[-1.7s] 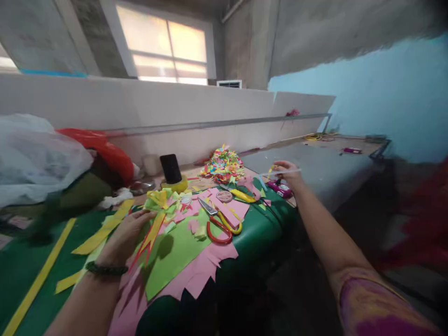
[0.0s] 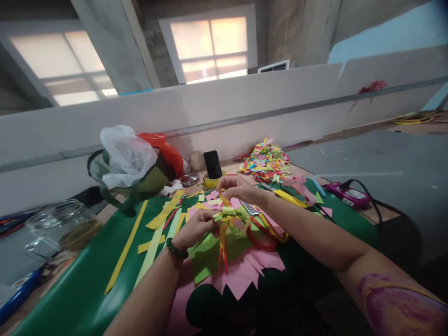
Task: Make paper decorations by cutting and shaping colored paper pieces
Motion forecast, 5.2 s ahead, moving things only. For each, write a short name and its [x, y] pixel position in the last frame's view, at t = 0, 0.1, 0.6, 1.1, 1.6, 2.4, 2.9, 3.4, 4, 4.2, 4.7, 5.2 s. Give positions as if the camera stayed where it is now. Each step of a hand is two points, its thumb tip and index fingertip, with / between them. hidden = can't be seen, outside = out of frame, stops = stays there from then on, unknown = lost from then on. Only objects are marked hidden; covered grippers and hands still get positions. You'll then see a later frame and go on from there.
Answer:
yellow and green paper bow with red tails: [228, 218] [228, 217] [228, 218] [225, 215] [220, 204] [211, 205] [213, 206] stops
short yellow paper strip: [225, 199] [224, 198] [221, 197] [222, 195] [224, 179] [212, 196] [215, 196] [215, 197] hidden hidden hidden hidden
left hand: [229, 222]/[228, 229] [227, 220]/[228, 228] [229, 217]/[233, 222] [227, 215]/[231, 214] [220, 212]/[215, 216] [215, 208]/[213, 212] [216, 211]/[216, 213] [215, 209]/[214, 214] [218, 211]/[220, 211] [218, 211]/[220, 211] [218, 209]/[216, 212] [220, 210]/[220, 211]
right hand: [221, 196]/[219, 191] [222, 195]/[219, 189] [222, 197]/[218, 190] [222, 189]/[231, 195] [225, 186]/[229, 188] [217, 204]/[215, 199] [220, 206]/[219, 198] [217, 204]/[218, 196] stops

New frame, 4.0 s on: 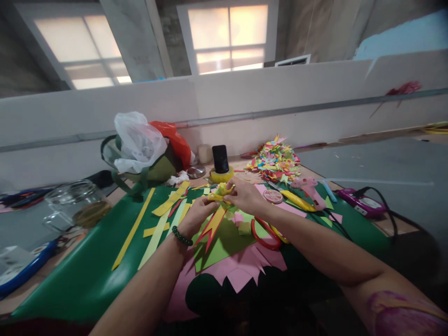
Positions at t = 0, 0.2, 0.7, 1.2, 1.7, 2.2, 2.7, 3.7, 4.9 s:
left hand: [224, 205]/[225, 205] [224, 204]/[225, 205] [223, 203]/[221, 205] [225, 204]/[226, 205] [225, 202]/[223, 205] [224, 203]/[223, 203] [224, 203]/[222, 204] [225, 199]/[220, 187] [223, 203]/[215, 182]
right hand: [226, 198]/[226, 191] [226, 196]/[228, 190] [224, 194]/[226, 188] [225, 196]/[225, 188] [230, 192]/[225, 195] [227, 199]/[222, 202] [228, 198]/[221, 201] [226, 197]/[221, 181] [223, 204]/[218, 188]

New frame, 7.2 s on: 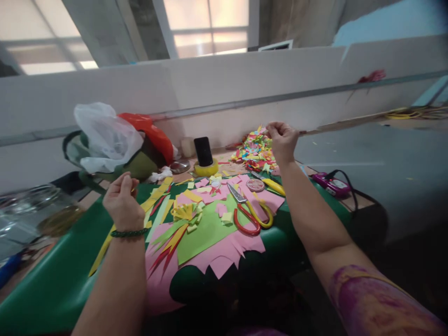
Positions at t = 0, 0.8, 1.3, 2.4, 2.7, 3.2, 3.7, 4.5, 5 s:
left hand: [128, 178]/[128, 175] [102, 185]/[118, 175] outside outside outside [289, 323]/[273, 294] outside [186, 206]/[180, 201] [179, 209]/[184, 195]
right hand: [267, 125]/[267, 128] [380, 240]/[384, 250] [328, 330]/outside outside outside outside outside [221, 188]/[224, 189] [227, 187]/[231, 187]

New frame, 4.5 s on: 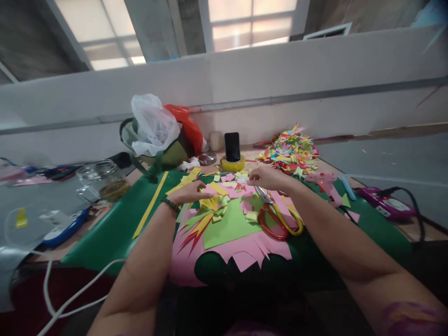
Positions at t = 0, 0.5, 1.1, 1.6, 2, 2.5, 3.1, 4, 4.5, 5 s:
small pink paper piece: hidden hidden hidden hidden hidden hidden hidden [233, 167] [231, 173] [230, 177]
left hand: [215, 195]/[208, 190] [208, 197]/[212, 185] [201, 173]/[197, 183] [214, 176]/[207, 180] [204, 173]/[200, 176] [226, 191]/[220, 194] [218, 175]/[216, 186] [237, 166]/[235, 171] [232, 175]/[227, 176] [231, 176]/[226, 178]
right hand: [249, 184]/[252, 185] [255, 184]/[258, 184] [252, 197]/[252, 192] [247, 183]/[244, 177] [259, 196]/[255, 192] [264, 171]/[262, 171] [256, 168]/[255, 170] [244, 170]/[235, 169] [278, 212]/[280, 209] [278, 211]/[277, 190]

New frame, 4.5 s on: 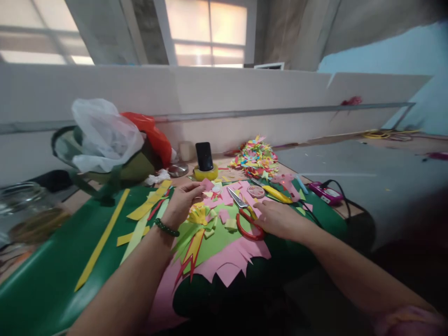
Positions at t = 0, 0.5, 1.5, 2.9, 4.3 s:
scissors with red and yellow handles: [246, 214] [254, 211] [266, 181] hidden [260, 195]
small pink paper piece: [207, 185] [207, 188] [205, 185] [194, 179] [195, 184]
left hand: [209, 187]/[204, 188] [208, 187]/[203, 190] [205, 184]/[201, 187] [194, 180]/[189, 180] [200, 183]/[196, 184]
right hand: [256, 217]/[256, 213] [255, 216]/[252, 195] [264, 196]/[261, 177] unknown

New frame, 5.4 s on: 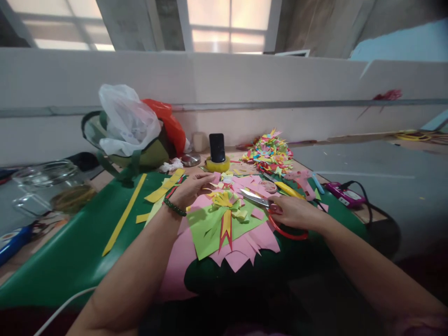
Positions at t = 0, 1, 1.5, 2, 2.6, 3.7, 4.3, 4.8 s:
scissors with red and yellow handles: [273, 208] [282, 224] stops
pink hot glue gun: [301, 179] [301, 177] [255, 190] [239, 195] [238, 193] hidden [318, 187] [318, 187]
small pink paper piece: [216, 177] hidden hidden hidden hidden [211, 212] [216, 190] [217, 195]
left hand: [219, 177]/[216, 179] [215, 229]/[216, 236] [210, 224]/[211, 230] [211, 225]/[212, 232] [211, 227]/[212, 232] [220, 216]/[212, 219] [222, 199]/[209, 193] [224, 198]/[210, 191]
right hand: [272, 212]/[269, 207] [294, 180]/[301, 184] [249, 202]/[265, 206] [233, 207]/[250, 211] [232, 205]/[251, 210] unknown

